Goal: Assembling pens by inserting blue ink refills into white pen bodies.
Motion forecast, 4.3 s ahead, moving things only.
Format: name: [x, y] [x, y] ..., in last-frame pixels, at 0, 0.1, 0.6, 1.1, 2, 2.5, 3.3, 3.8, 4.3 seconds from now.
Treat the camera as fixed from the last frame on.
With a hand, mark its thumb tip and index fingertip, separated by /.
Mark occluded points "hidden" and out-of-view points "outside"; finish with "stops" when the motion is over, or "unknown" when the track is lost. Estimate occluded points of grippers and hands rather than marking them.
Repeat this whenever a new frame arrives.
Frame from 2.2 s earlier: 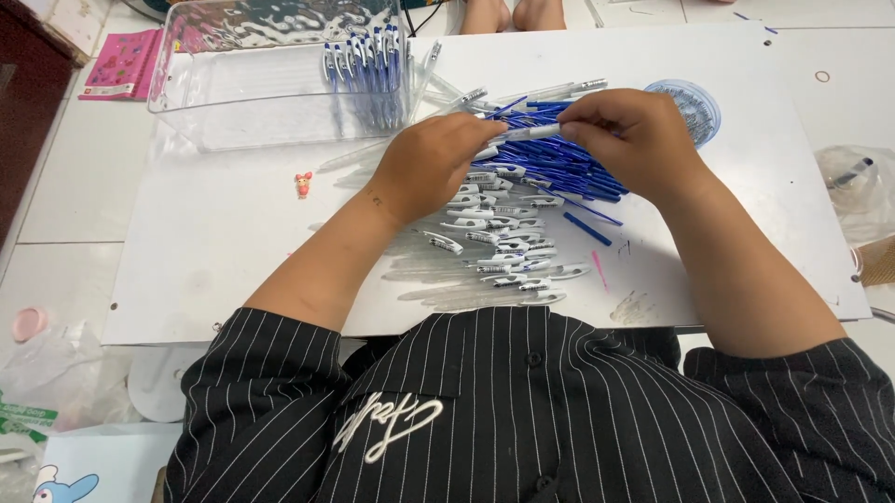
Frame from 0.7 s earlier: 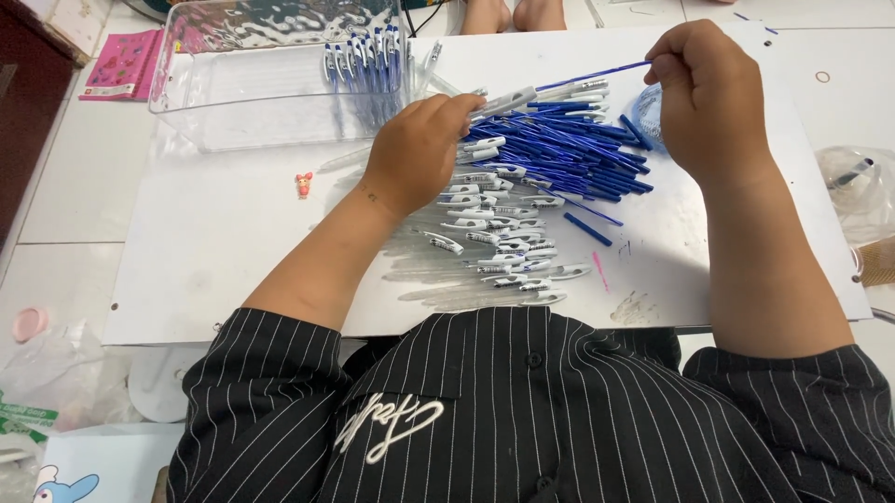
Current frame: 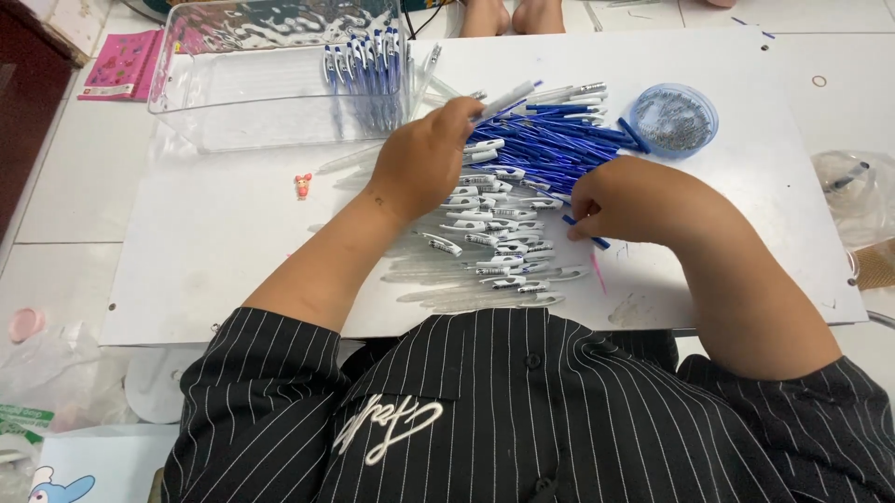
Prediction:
white and clear pen body: [489, 109] [494, 115] [504, 128] [510, 133] [508, 139] [508, 139] [508, 131] [511, 137] [517, 152]
short blue pen plunger: [586, 232] [585, 232] [567, 109] [568, 122] [567, 128] [567, 130] [580, 113] [570, 130] hidden
left hand: [462, 131]/[475, 108] [469, 128]/[482, 114] [475, 142]/[493, 121] [476, 147]/[498, 125] [475, 149]/[499, 127] [477, 150]/[498, 130] [470, 148]/[501, 127] [478, 153]/[501, 132] [488, 165]/[512, 142]
right hand: [578, 236]/[585, 230] [585, 236]/[582, 229] [579, 141]/[583, 125] [582, 128]/[576, 120] [579, 131]/[577, 127] [581, 130]/[579, 132] [592, 119]/[591, 114] [585, 126]/[581, 125] [562, 150]/[552, 106]

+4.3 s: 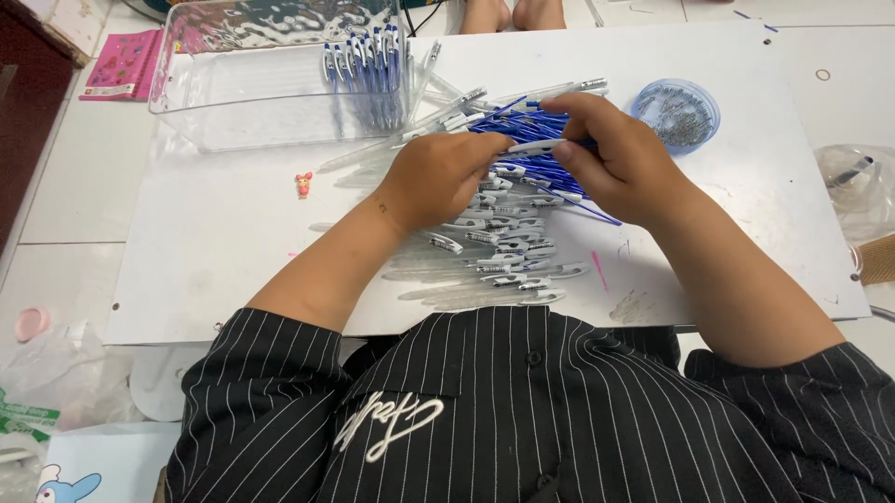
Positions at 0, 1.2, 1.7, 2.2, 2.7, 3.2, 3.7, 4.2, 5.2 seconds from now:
white and clear pen body: [515, 149] [522, 149] [510, 127] [517, 142] [316, 28] [310, 50] [321, 59] [324, 63] [333, 73]
short blue pen plunger: hidden hidden [564, 105] [466, 69] [384, 39] [315, 14] hidden hidden hidden
left hand: [486, 163]/[509, 140] [501, 151]/[513, 148] [488, 140]/[500, 120] [495, 155]/[512, 149] [301, 59]/[314, 14] [296, 72]/[300, 71] [341, 91]/[313, 100] [368, 67]/[354, 61] [418, 114]/[413, 111]
right hand: [559, 147]/[549, 104] [580, 109]/[581, 168] [573, 113]/[566, 107] [572, 114]/[573, 148] [612, 87]/[615, 81] [601, 110]/[601, 107] [606, 104]/[607, 92] [657, 68]/[656, 69] [656, 121]/[671, 95]

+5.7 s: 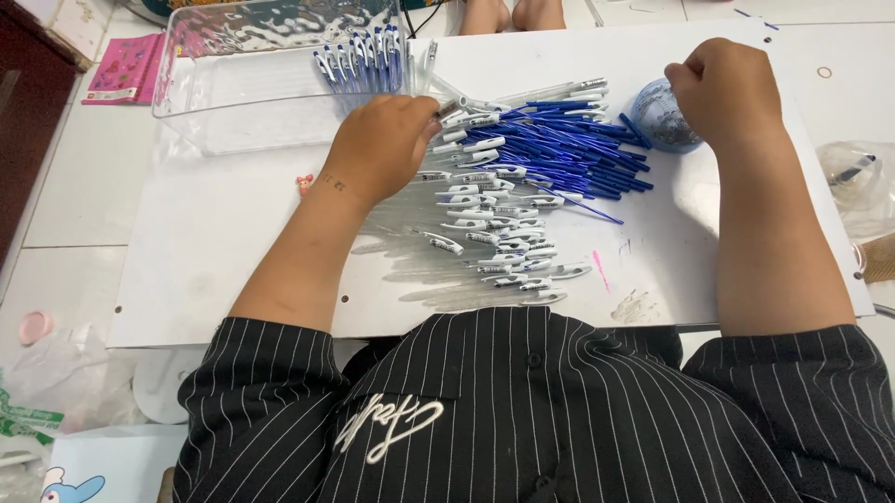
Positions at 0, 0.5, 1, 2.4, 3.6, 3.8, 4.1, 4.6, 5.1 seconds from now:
white and clear pen body: [439, 112] [435, 114] [450, 114] [454, 111] [473, 122] [473, 120] [474, 123] [475, 128] [476, 131]
left hand: [430, 124]/[432, 108] [430, 127]/[424, 112] [440, 124]/[449, 103] [453, 122]/[457, 100] [466, 136]/[476, 108] [468, 138]/[477, 110] [467, 138]/[476, 111] [468, 140]/[474, 115] [469, 143]/[476, 118]
right hand: [680, 69]/[690, 76] [668, 95]/[683, 86] [643, 73]/[646, 68] [580, 144]/[581, 132] [601, 91]/[595, 87] [565, 130]/[554, 86] [563, 164]/[563, 156] [568, 169]/[561, 155] [574, 166]/[566, 155]

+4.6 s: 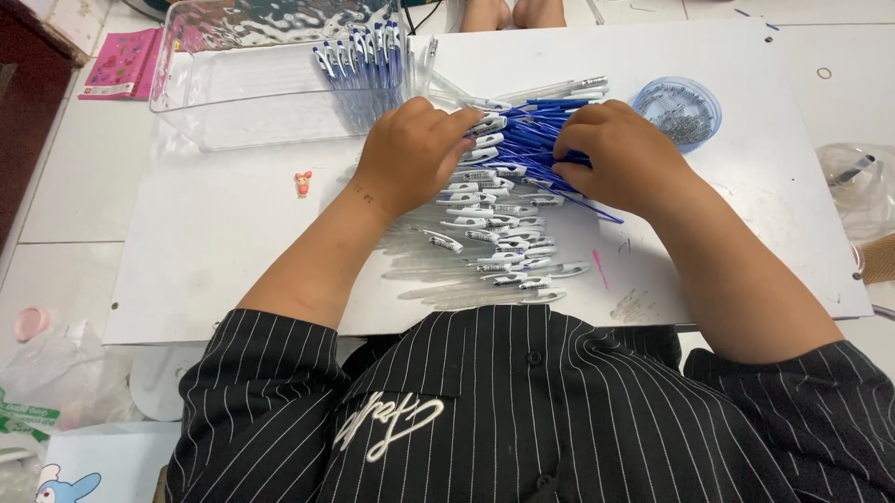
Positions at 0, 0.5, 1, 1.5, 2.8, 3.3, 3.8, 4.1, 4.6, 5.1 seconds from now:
white and clear pen body: [475, 126] [476, 129] [490, 136] [499, 141] [508, 153] [509, 142] [519, 152] [518, 150] [506, 140] [509, 139]
left hand: [469, 138]/[474, 113] [470, 141]/[477, 116] [487, 148]/[495, 122] [490, 152]/[505, 126] [506, 163]/[511, 141] [504, 154]/[509, 129] [511, 162]/[516, 141] [508, 160]/[513, 139] [503, 150]/[506, 129] [505, 149]/[509, 129]
right hand: [568, 169]/[561, 154] [574, 165]/[566, 154] [561, 138]/[560, 126] [558, 140]/[550, 134] [548, 133]/[559, 153] [558, 118]/[560, 134] [555, 113]/[558, 171] [565, 105]/[563, 170] [560, 132]/[550, 129] [562, 126]/[552, 138]

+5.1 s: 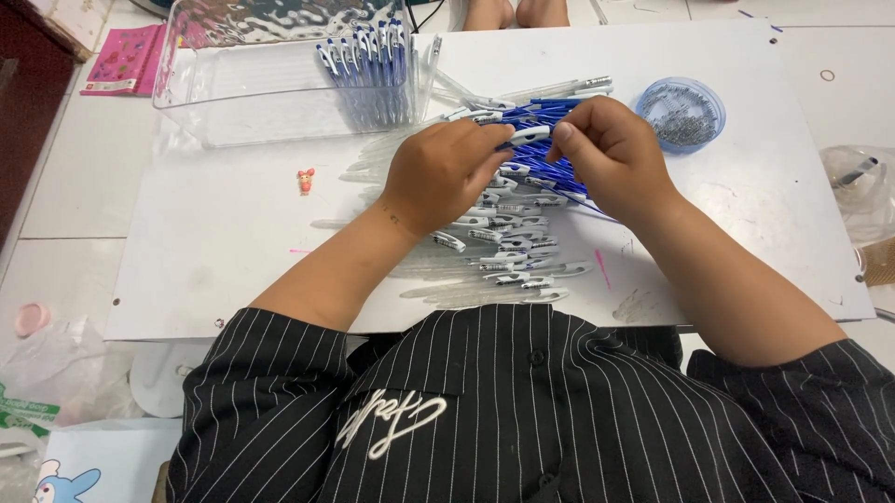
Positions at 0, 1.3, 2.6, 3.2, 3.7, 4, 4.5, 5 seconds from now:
white and clear pen body: [510, 138] [332, 55] [327, 66] stops
white and clear pen body: hidden hidden [452, 122] [466, 115] [475, 121] stops
left hand: [506, 149]/[511, 128] [318, 66]/[310, 55] [432, 139]/[436, 137] [445, 125]/[460, 112] [445, 131]/[469, 111] stops
right hand: [563, 126]/[554, 138] [590, 113]/[591, 106] [650, 115]/[659, 104] [666, 112]/[666, 104] [668, 115]/[665, 97] [666, 129]/[668, 116] [655, 127]/[679, 116] [666, 121]/[660, 111]

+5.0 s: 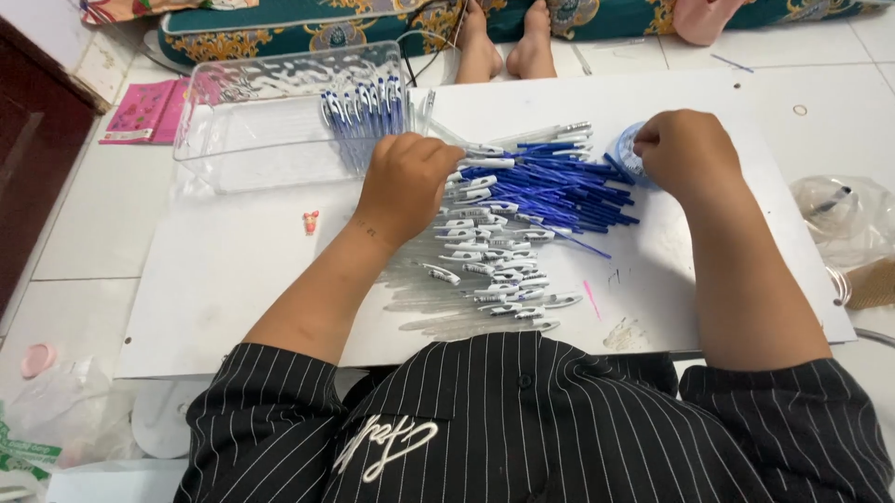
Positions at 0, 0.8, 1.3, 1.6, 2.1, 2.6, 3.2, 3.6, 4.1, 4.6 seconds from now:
white and clear pen body: [468, 162] [469, 159] [468, 160] [470, 162] [472, 164] [472, 162] [488, 157] [500, 166] [471, 140] [469, 143]
left hand: [439, 170]/[460, 156] [447, 164]/[461, 155] [443, 165]/[461, 154] [444, 166]/[461, 157] [443, 168]/[461, 159] [450, 167]/[462, 156] [456, 172]/[480, 150] [462, 185]/[487, 161] [451, 154]/[467, 138] [450, 160]/[463, 139]
right hand: [647, 153]/[641, 145] [634, 153]/[645, 144] [649, 151]/[644, 144] [642, 153]/[651, 142] [641, 160]/[635, 141] [641, 162]/[642, 149] [561, 163]/[560, 153] [546, 171]/[547, 158] [571, 191]/[558, 180] [611, 120]/[605, 117]

